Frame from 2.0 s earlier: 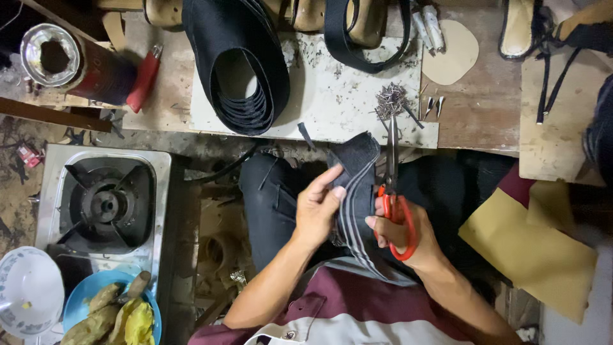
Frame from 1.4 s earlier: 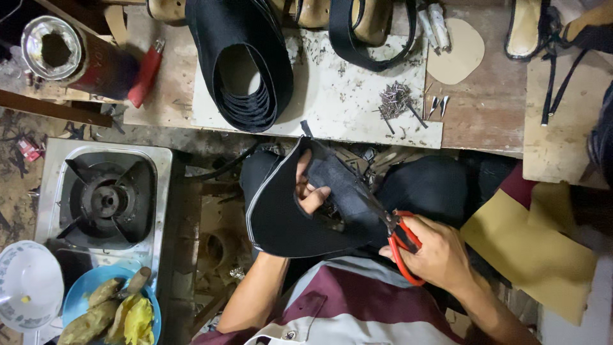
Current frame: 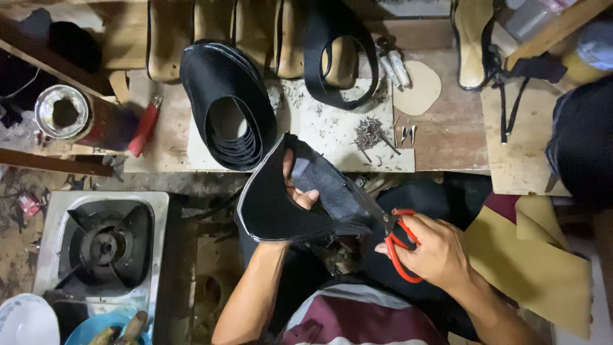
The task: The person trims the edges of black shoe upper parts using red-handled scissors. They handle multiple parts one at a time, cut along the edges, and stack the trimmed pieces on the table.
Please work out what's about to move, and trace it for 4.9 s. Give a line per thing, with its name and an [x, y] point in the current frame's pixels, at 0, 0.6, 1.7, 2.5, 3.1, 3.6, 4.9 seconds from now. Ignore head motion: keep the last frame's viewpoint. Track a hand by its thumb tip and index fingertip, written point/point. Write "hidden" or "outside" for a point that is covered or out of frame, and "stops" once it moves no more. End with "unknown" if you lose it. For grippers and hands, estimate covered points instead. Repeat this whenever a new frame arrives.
red-handled scissors: [389, 220] [389, 215] [385, 207] [395, 195] [447, 192] [393, 151] [390, 221]
black shoe upper: [292, 199] [304, 199] [303, 213] [297, 196] [337, 179] [323, 217] [306, 222]
left hand: [315, 188]/[299, 149] [317, 194]/[299, 149] [322, 197]/[306, 138] [319, 189]/[297, 140] [298, 182]/[306, 170] [354, 229]/[354, 223] [319, 190]/[296, 153]
right hand: [381, 249]/[397, 217] [381, 243]/[399, 209] [383, 228]/[388, 202] [386, 210]/[391, 198] [400, 233]/[413, 216] [377, 180]/[378, 159] [386, 251]/[406, 223]

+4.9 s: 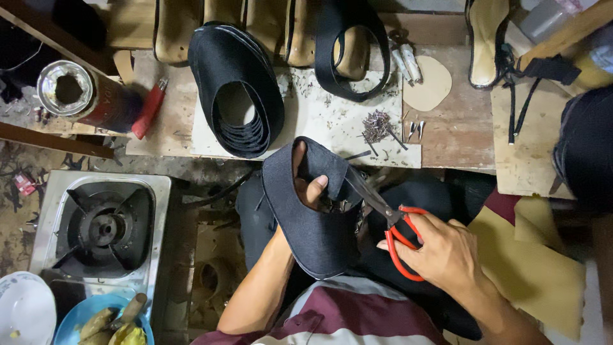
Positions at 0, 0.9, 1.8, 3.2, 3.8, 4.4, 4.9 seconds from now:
red-handled scissors: [392, 216] [385, 207] [387, 198] [381, 196] stops
black shoe upper: [308, 213] [314, 216] [307, 200] [286, 191] [292, 193] stops
left hand: [322, 182]/[301, 143] [339, 192]/[314, 150] [330, 167]/[310, 130] [321, 171]/[295, 126] [327, 175]/[303, 131] [330, 181]/[307, 140] [334, 183]/[313, 139]
right hand: [386, 246]/[408, 218] [383, 233]/[402, 203] [381, 230]/[398, 205] [376, 225]/[397, 193] [374, 225]/[391, 201] [377, 222]/[397, 194] [378, 220]/[396, 191]

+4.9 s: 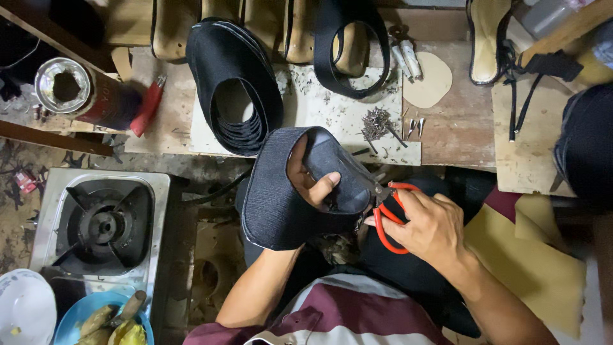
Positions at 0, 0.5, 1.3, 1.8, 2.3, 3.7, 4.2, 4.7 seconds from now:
red-handled scissors: [380, 195] [380, 194] [381, 194] [379, 196] [377, 193] [439, 148] [434, 148] [411, 166]
black shoe upper: [289, 192] [287, 193] [284, 190] [287, 197] [288, 198] [356, 170] [357, 151] [325, 195]
left hand: [333, 181]/[312, 136] [332, 178]/[306, 134] [328, 178]/[307, 131] [332, 180]/[307, 138] [333, 181]/[305, 137] [330, 197]/[338, 188] [328, 221]/[334, 208] [285, 225]/[287, 212]
right hand: [378, 218]/[396, 189] [377, 221]/[396, 196] [378, 219]/[396, 190] [376, 221]/[393, 194] [376, 217]/[391, 194] [416, 199]/[407, 157] [399, 193]/[397, 158] [383, 203]/[383, 185]

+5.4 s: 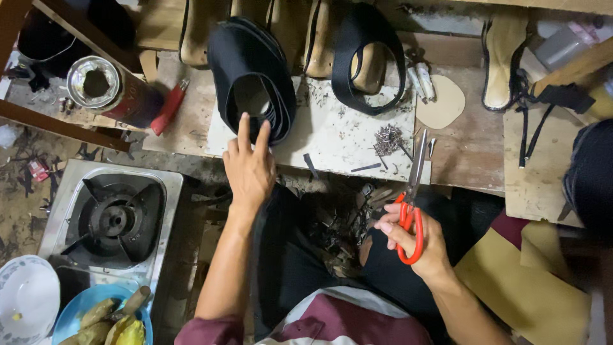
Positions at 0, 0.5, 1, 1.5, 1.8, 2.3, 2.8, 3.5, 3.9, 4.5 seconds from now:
red-handled scissors: [410, 196] [406, 203] [424, 210] [400, 188] [406, 190] [399, 216] [410, 222] [407, 218] [393, 215] [386, 216]
black shoe upper: [367, 55] [367, 55] [376, 62] [337, 234] [335, 220] [314, 204] [323, 175] [323, 180] [324, 187] [336, 179]
left hand: [265, 154]/[264, 123] [330, 155]/[326, 125] [347, 120]/[343, 126] [352, 195]/[359, 185] [349, 201]/[351, 174] [336, 205]/[329, 158] [333, 208]/[330, 168] [332, 190]/[321, 147] [336, 187]/[316, 137] [341, 192]/[315, 142]
right hand: [387, 224]/[388, 208] [386, 227]/[386, 213] [399, 233]/[402, 219] [378, 218]/[388, 202] [380, 216]/[390, 197] [392, 249]/[407, 214] [416, 253]/[420, 228] [407, 253]/[418, 217] [382, 244]/[402, 212] [376, 243]/[397, 215]

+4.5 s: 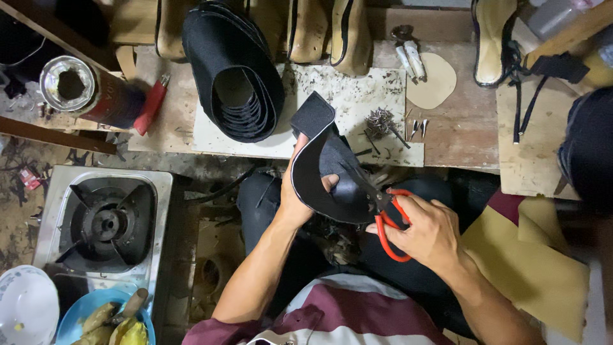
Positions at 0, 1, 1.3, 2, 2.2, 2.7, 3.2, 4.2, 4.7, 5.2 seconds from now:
red-handled scissors: [381, 201] [377, 200] [392, 182] [393, 196] [391, 208] [385, 205] [386, 204] [397, 198] [401, 167] [383, 180]
black shoe upper: [328, 168] [328, 173] [323, 182] [322, 212] [324, 209] [322, 216] [322, 214] [313, 210] [357, 242] [306, 212]
left hand: [334, 181]/[305, 131] [334, 190]/[326, 189] [342, 194]/[342, 182] [328, 180]/[327, 163] [328, 184]/[326, 155] [335, 192]/[336, 169] [336, 190]/[337, 163] [337, 189]/[324, 166] [333, 223]/[341, 216] [331, 189]/[326, 168]
right hand: [373, 229]/[393, 200] [370, 217]/[380, 208] [389, 204]/[380, 198] [383, 225]/[395, 206] [383, 241]/[401, 206] [380, 237]/[394, 199] [383, 231]/[394, 207] [371, 230]/[388, 194] [394, 198]/[388, 171] [365, 214]/[372, 195]

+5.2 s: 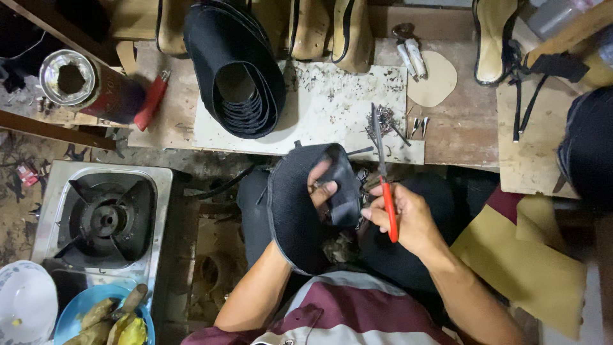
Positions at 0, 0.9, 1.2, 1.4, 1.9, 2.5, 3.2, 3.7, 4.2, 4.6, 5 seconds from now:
red-handled scissors: [383, 177] [388, 220] [397, 226] [396, 227] [389, 217] [391, 217] [387, 212] [383, 208] [381, 206] [378, 203] [404, 184]
black shoe upper: [306, 209] [303, 213] [307, 217] [305, 218] [317, 228] [313, 229] [303, 219] [302, 221] [305, 223] [304, 219] [282, 215]
left hand: [331, 186]/[327, 165] [324, 187]/[312, 156] [328, 188]/[320, 159] [324, 186]/[313, 158] [334, 199]/[320, 163] [328, 194]/[324, 165] [325, 188]/[313, 161] [331, 190]/[319, 165] [337, 194]/[329, 174] [337, 195]/[327, 181] [328, 187]/[313, 165]
right hand: [365, 211]/[372, 192] [381, 251]/[398, 220] [391, 254]/[412, 224] [391, 255]/[414, 227] [385, 245]/[405, 216] [387, 245]/[406, 221] [383, 239]/[401, 207] [381, 234]/[397, 202] [383, 232]/[396, 200] [379, 228]/[395, 206] [396, 207]/[400, 194]

